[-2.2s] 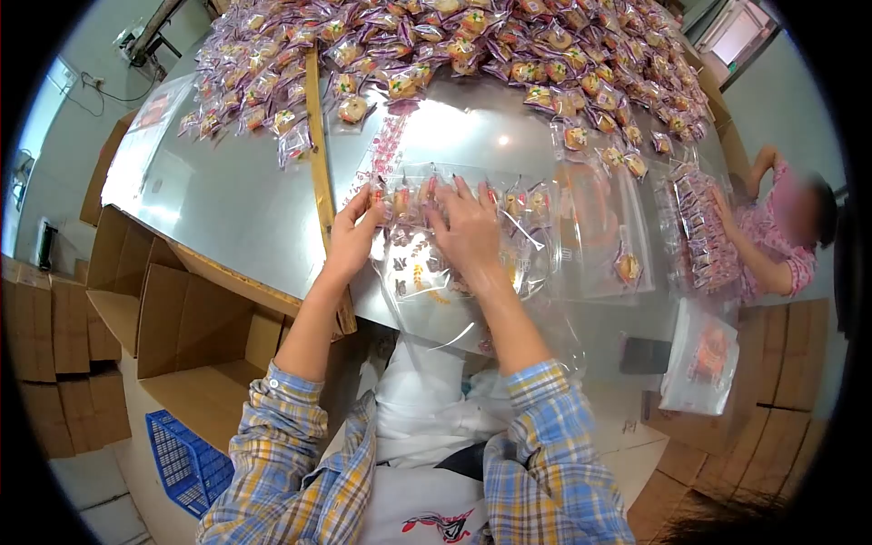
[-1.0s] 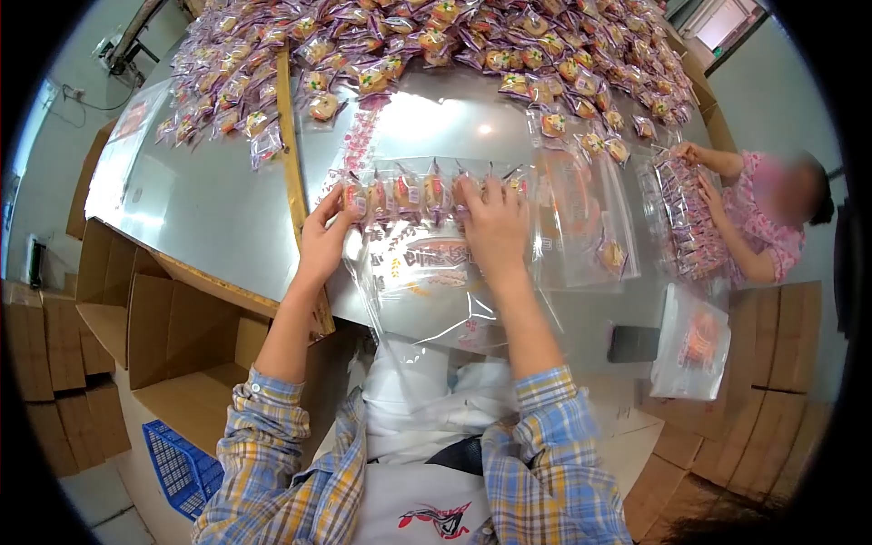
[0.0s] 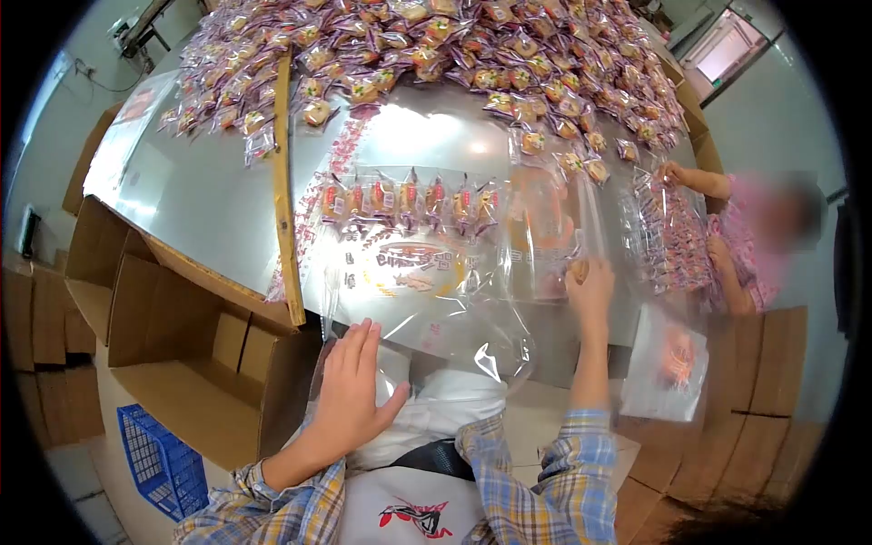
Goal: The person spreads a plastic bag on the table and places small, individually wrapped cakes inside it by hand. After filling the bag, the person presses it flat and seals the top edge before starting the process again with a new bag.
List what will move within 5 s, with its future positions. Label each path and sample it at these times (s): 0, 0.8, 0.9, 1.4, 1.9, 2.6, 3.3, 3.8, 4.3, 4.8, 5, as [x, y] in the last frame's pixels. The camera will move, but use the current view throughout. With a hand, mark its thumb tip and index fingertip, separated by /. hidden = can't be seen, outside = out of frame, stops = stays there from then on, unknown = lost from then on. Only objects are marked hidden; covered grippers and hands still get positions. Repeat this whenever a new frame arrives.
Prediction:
clear printed plastic bag: [416, 272] [402, 276] [399, 283] [403, 286] [401, 279] [406, 281] [410, 269] [405, 270] [412, 274] [408, 267] [409, 264]
small wrapped cake: [579, 271] [413, 319] [417, 317] [438, 307] [416, 280] [403, 276] [439, 200] [426, 205] [430, 201] [425, 192] hidden
left hand: [399, 388]/[375, 327] [362, 277]/[311, 253] [371, 274]/[320, 255] [353, 252]/[377, 228] [370, 293]/[342, 256] [378, 254]/[378, 247] [407, 218]/[406, 184] [409, 217]/[401, 185] [405, 215]/[397, 185] [401, 219]/[393, 184] [416, 217]/[417, 179]
right hand: [569, 275]/[588, 255] [391, 337]/[428, 290] [396, 330]/[435, 274] [413, 317]/[450, 280] [401, 277]/[414, 262] [399, 290]/[421, 271] [428, 212]/[467, 184] [416, 221]/[448, 189] [421, 214]/[440, 181] [411, 247]/[417, 206] [417, 369]/[404, 357]

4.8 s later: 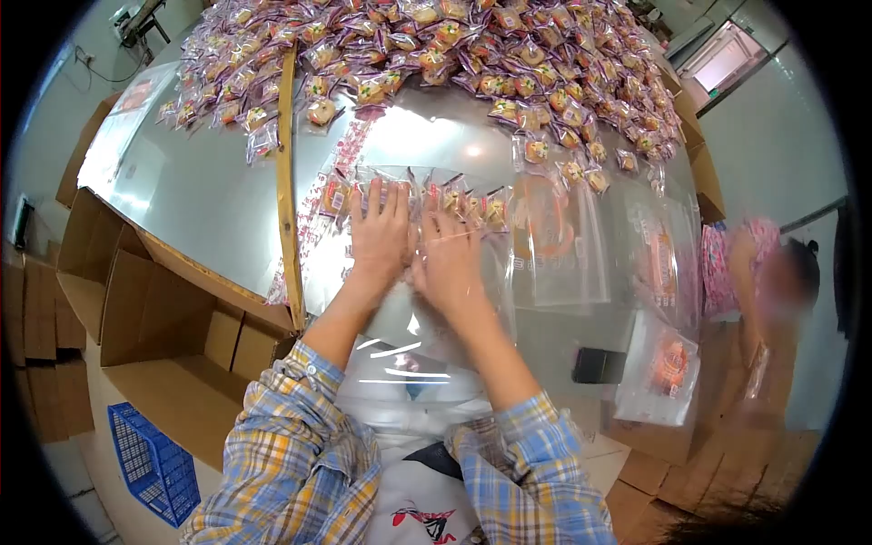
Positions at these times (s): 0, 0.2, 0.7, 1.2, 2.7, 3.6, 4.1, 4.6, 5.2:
clear printed plastic bag: [413, 272] [414, 269] [410, 264] [406, 250] [408, 273] [400, 267] [407, 256] stops
small wrapped cake: [535, 151] [535, 151] [536, 148] hidden hidden [434, 241] [431, 220] hidden hidden
small wrapped cake: [504, 109] [504, 109] [504, 109] [501, 107] [408, 287] [425, 218] [425, 202] [430, 197] [422, 191]
left hand: [408, 224]/[401, 188] [423, 223]/[426, 185] [441, 226]/[451, 209] [440, 233]/[435, 197] [375, 217]/[373, 183] [409, 222]/[401, 180] [406, 208]/[406, 186] [403, 206]/[384, 187] [399, 208]/[389, 175]
right hand: [418, 253]/[426, 212] [430, 377]/[418, 366] [527, 158]/[545, 132] [506, 116]/[513, 90] [402, 306]/[424, 253] [417, 241]/[444, 202] [421, 215]/[433, 182] [424, 209]/[437, 176] [413, 209]/[417, 168]

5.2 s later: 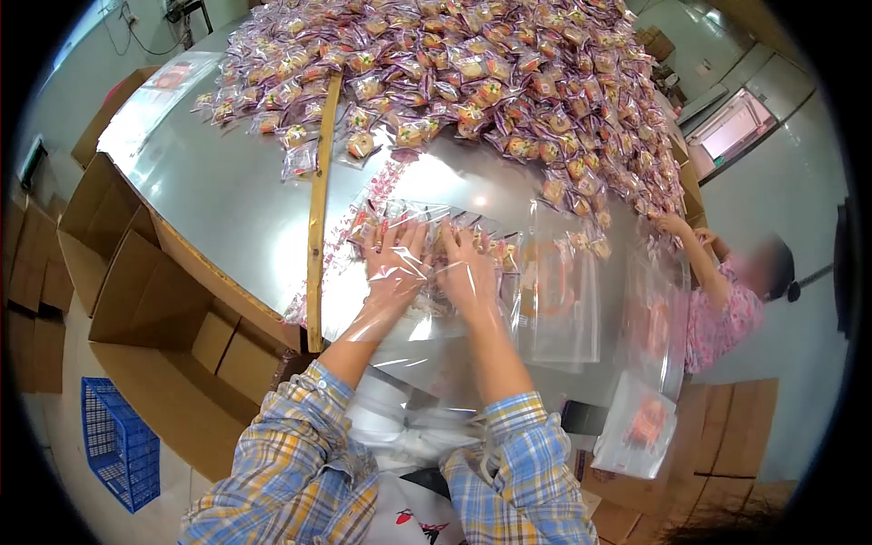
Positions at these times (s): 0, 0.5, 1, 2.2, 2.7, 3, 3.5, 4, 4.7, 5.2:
small wrapped cake: hidden hidden hidden hidden [458, 287] [469, 284] [472, 281] [462, 267] [480, 236] [464, 232]
left hand: [425, 254]/[423, 223] [422, 249]/[422, 226] [424, 251]/[426, 217] [427, 243]/[431, 212] [438, 251]/[469, 223] [439, 246]/[456, 224] [451, 254]/[452, 221] [444, 249]/[461, 223] [445, 244]/[454, 223] [447, 247]/[451, 222]
right hand: [439, 258]/[449, 221] [438, 253]/[441, 230] [434, 262]/[447, 227] [438, 250]/[449, 226] [442, 304]/[474, 276] [458, 309]/[465, 281] [456, 286]/[495, 275] [444, 285]/[473, 265] [465, 241]/[492, 225] [456, 243]/[468, 221]

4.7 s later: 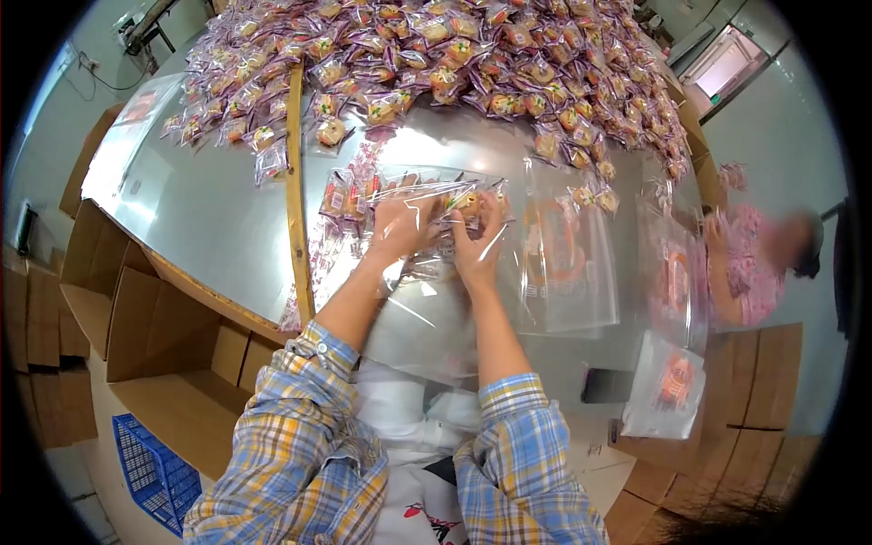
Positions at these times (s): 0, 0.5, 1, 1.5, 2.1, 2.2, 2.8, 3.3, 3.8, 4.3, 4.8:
clear printed plastic bag: [420, 272] [416, 271] [416, 268] [418, 263] [418, 266] [418, 267] [417, 272] [418, 261] [419, 264] [423, 266] [451, 276]
row of wrapped cakes: [416, 202] [415, 200] [415, 198] [417, 196] [418, 203] [419, 204] [415, 206] [416, 197] [418, 197] [423, 199] [449, 211]
small wrapped cake: [469, 207] [452, 205] [447, 199] hidden hidden hidden hidden hidden hidden hidden hidden
left hand: [434, 221]/[439, 197] [436, 224]/[435, 197] [439, 218]/[430, 187] [438, 201]/[429, 175] [457, 213]/[466, 186] [468, 220]/[485, 192] [492, 223]/[507, 200] [492, 228]/[506, 209] [486, 242]/[500, 217] [498, 240]/[507, 220] [483, 305]/[493, 275]
right hand: [454, 215]/[480, 193] [445, 218]/[454, 192] [451, 216]/[450, 183] [448, 242]/[471, 198] [431, 281]/[444, 254] [427, 286]/[440, 256] [414, 289]/[430, 260] [437, 328]/[446, 284] [507, 313]/[510, 299] [510, 325]/[511, 307] [570, 315]/[578, 305]

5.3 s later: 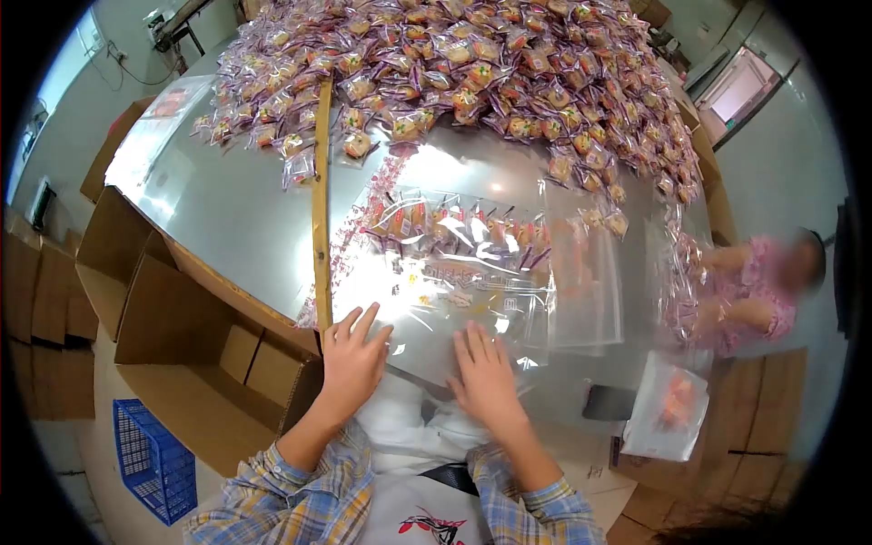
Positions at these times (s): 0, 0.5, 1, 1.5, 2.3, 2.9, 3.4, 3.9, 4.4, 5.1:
left hand: [385, 351]/[388, 327] [378, 345]/[386, 335] [384, 356]/[393, 353] [386, 363]/[390, 365] [388, 375]/[398, 386] [385, 370]/[387, 387] [351, 356]/[351, 369] [353, 360]/[348, 374] [354, 364]/[348, 382] [341, 350]/[336, 366]
right hand: [456, 370]/[461, 333] [413, 302]/[403, 266] [421, 250]/[409, 230] [423, 246]/[411, 221] [387, 262]/[377, 250] [377, 257]/[372, 241] [419, 263]/[431, 219] [420, 247]/[422, 209] [405, 249]/[397, 217] [472, 252]/[467, 219]

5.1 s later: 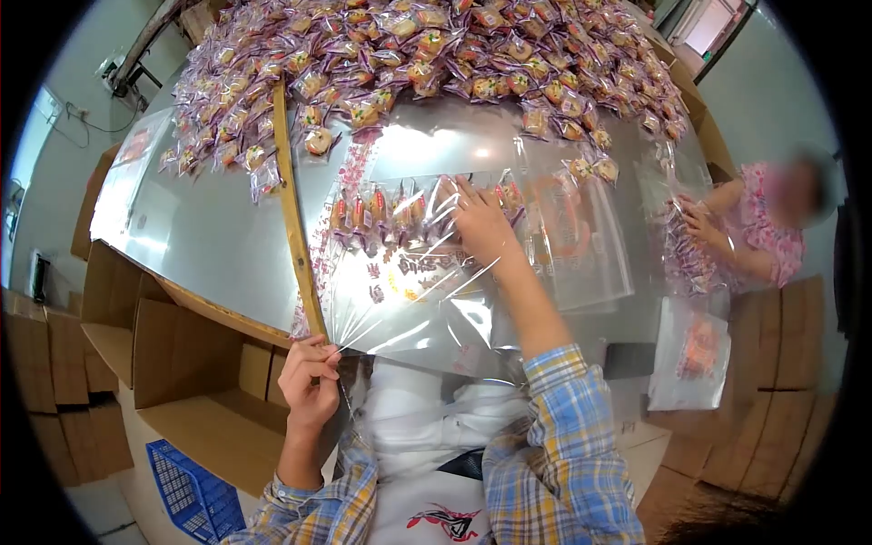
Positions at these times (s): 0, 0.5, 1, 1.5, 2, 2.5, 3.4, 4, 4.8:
clear printed plastic bag: [429, 275] [431, 274] [432, 276] [439, 277] [447, 267] [447, 269] [447, 271] [450, 272] [443, 266]
small wrapped cake: [578, 168] [578, 168] [578, 168] [578, 168] [581, 164] [558, 138] [536, 130] [527, 126] [502, 112]
left hand: [330, 356]/[328, 373] [336, 351]/[329, 372] [334, 350]/[330, 367] [326, 372]/[311, 345] [357, 292]/[339, 260] [358, 280]/[352, 272] [363, 282]/[353, 276] stops
right hand: [453, 227]/[440, 194] [460, 208]/[448, 183] [425, 247]/[420, 210] [436, 351]/[423, 333] [578, 177]/[612, 148] [540, 136]/[571, 107] [508, 109]/[537, 91] [500, 123]/[493, 90] [471, 106]/[472, 88]

